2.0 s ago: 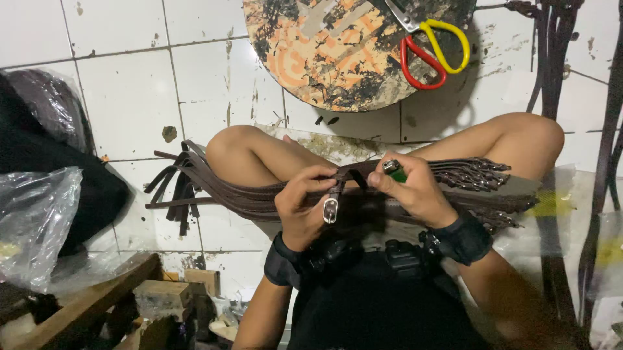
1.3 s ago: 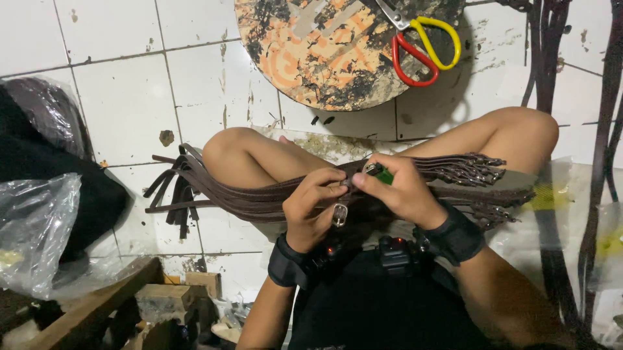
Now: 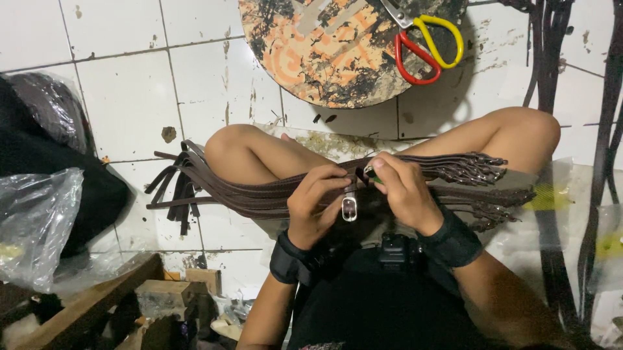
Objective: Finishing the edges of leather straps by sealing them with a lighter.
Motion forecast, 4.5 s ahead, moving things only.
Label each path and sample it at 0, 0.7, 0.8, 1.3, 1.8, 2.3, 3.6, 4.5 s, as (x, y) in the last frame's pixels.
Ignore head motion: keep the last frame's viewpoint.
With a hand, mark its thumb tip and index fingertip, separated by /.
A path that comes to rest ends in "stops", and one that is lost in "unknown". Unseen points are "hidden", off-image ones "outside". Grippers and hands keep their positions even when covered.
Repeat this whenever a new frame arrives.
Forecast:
green lighter: (373, 176) (381, 179) (381, 179) (387, 176) (370, 175) (365, 175) (381, 185) (385, 180)
brown leather strap with buckle: (351, 181) (349, 169) (349, 169) (346, 170) (346, 174) (348, 174) (348, 181) (347, 174)
left hand: (346, 192)/(343, 180) (347, 175)/(356, 164) (347, 177)/(355, 168) (342, 175)/(346, 180) (356, 184)/(343, 182) (356, 184)/(346, 181) (337, 174)/(341, 164) (344, 178)/(347, 165)
right hand: (378, 160)/(371, 170) (359, 186)/(359, 183) (360, 186)/(362, 187) (365, 181)/(364, 186) (374, 164)/(369, 171) (373, 161)/(368, 163) (363, 194)/(369, 189) (365, 187)/(362, 175)

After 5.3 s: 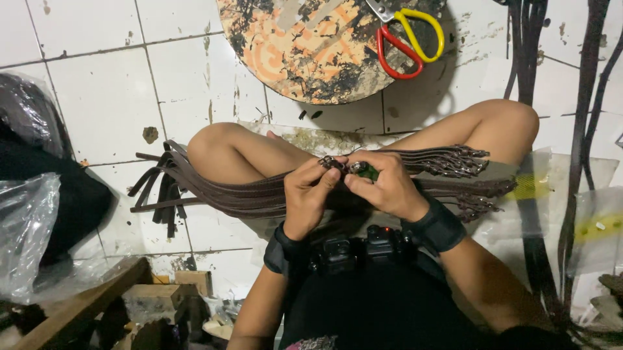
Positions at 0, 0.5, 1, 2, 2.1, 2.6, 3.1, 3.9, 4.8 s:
green lighter: (365, 171) (371, 172) (378, 166) (384, 168) (384, 166) (385, 167) (375, 177) (539, 166) (336, 197)
brown leather strap with buckle: (339, 167) (335, 165) (337, 165) (340, 168) (339, 168) (341, 166) (346, 163) (413, 153) (325, 157)
left hand: (337, 169)/(342, 161) (312, 156)/(323, 153) (316, 163)/(316, 163) (336, 177)/(320, 173) (336, 177)/(319, 173) (335, 176)/(326, 163) (345, 176)/(341, 150) (357, 161)/(348, 161) (257, 195)/(248, 196)
right hand: (348, 179)/(346, 165) (352, 179)/(351, 172) (358, 169)/(354, 159) (359, 170)/(357, 154) (359, 171)/(360, 152) (356, 176)/(362, 155) (352, 183)/(350, 160) (544, 140)/(541, 143) (317, 209)/(305, 167)

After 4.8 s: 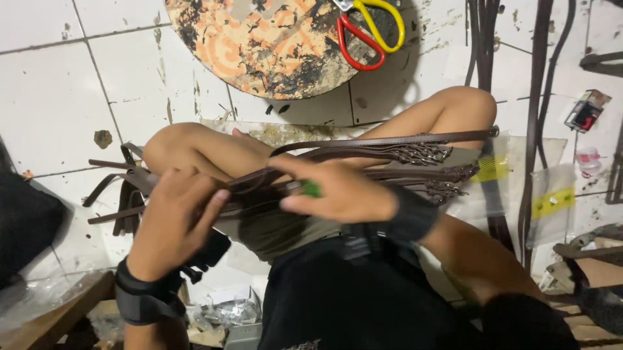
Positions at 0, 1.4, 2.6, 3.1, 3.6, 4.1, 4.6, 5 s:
green lighter: (307, 189) (302, 150) (349, 160) (341, 168) (337, 167) (337, 167) (347, 158) (329, 169)
brown leather strap with buckle: (292, 148) (243, 151) (293, 122) stops
left hand: (222, 192)/(212, 194) (102, 204)/(99, 190) (315, 175)/(301, 156) (310, 171)/(301, 153) (319, 177)/(308, 155) (318, 178)/(306, 157) (304, 178)/(301, 154) (305, 177)/(303, 153)
right hand: (287, 202)/(272, 160) (285, 166)/(303, 168) (328, 167)/(323, 163) (342, 148)/(334, 168) (341, 148)/(322, 161) (341, 147)/(327, 166) (337, 161)/(332, 167) (332, 150)/(328, 168)

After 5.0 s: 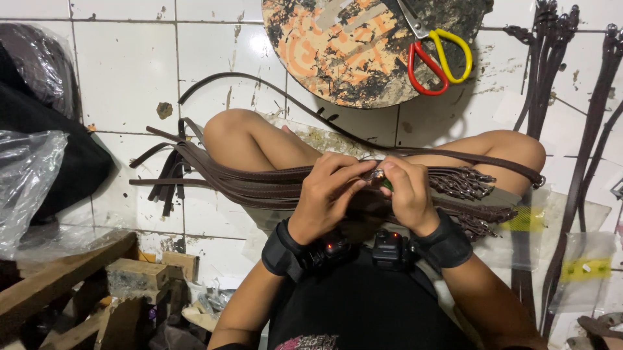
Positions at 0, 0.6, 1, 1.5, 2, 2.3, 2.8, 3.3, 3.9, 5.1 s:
green lighter: (384, 181) (389, 179) (394, 181) (442, 165) (545, 196) (533, 186) (461, 210) (464, 204) (407, 70) (399, 57)
brown leather strap with buckle: (343, 132) (343, 132) (343, 132) (343, 132) (369, 142) (355, 138) (337, 133) (304, 142) (309, 133) (331, 171)
small leather keeper loop: (369, 178) (364, 176) (366, 178) (344, 63) (345, 70) stops
left hand: (364, 183)/(371, 160) (361, 186)/(361, 165) (366, 187)/(361, 167) (343, 71)/(343, 54) (343, 88)/(342, 62) (362, 149)/(365, 139) (391, 164)/(424, 172) (295, 132)/(307, 129) (316, 147)/(317, 128) (278, 128)/(292, 129)
right hand: (391, 163)/(381, 180) (398, 161)/(379, 178) (376, 184)/(374, 169) (436, 164)/(429, 161) (537, 182)/(548, 172) (519, 184)/(536, 172) (436, 214)/(443, 198) (448, 210)/(448, 190) (401, 88)/(413, 47) (356, 201)/(364, 198)

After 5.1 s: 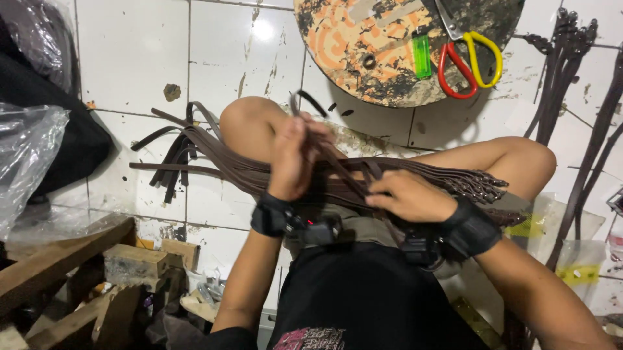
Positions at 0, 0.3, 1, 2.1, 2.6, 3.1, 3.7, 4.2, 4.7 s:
brown leather strap with buckle: (339, 167) (361, 177) (416, 192) (393, 172) (382, 169) (349, 152) (404, 176) (420, 189) (369, 158)
small leather keeper loop: (369, 62) (369, 62) (366, 59) (373, 143) (379, 164) hidden hidden hidden hidden
left hand: (297, 119)/(311, 122) (348, 149)/(359, 152) (372, 60)/(370, 47) (370, 146)/(374, 136) (376, 166)/(384, 152) (284, 106)/(285, 104) (395, 172)/(405, 150) (415, 185)/(420, 168) (272, 79)/(265, 81)
right hand: (369, 199)/(376, 196) (369, 177)/(362, 161) (418, 164)/(408, 160) (396, 170)/(391, 185) (387, 172)/(383, 182) (395, 182)/(391, 187) (419, 194)/(409, 200) (429, 196)/(413, 205) (453, 209)/(438, 222)

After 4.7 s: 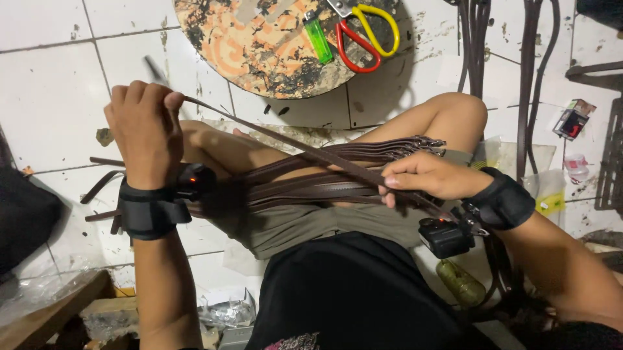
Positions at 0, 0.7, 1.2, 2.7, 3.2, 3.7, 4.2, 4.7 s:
brown leather strap with buckle: (302, 148) (287, 136) (289, 134) (296, 131) outside hidden hidden hidden
left hand: (180, 95)/(172, 99) (348, 179)/(340, 169) (353, 170)/(342, 161) (232, 118)/(222, 118) outside outside (337, 132)/(338, 126) (390, 158)/(389, 152)
right hand: (389, 178)/(383, 193) (368, 122)/(363, 130) (404, 111)/(390, 128) (398, 149)/(396, 144) (582, 3)/outside outside (459, 169)/(462, 150) (460, 181)/(467, 163)

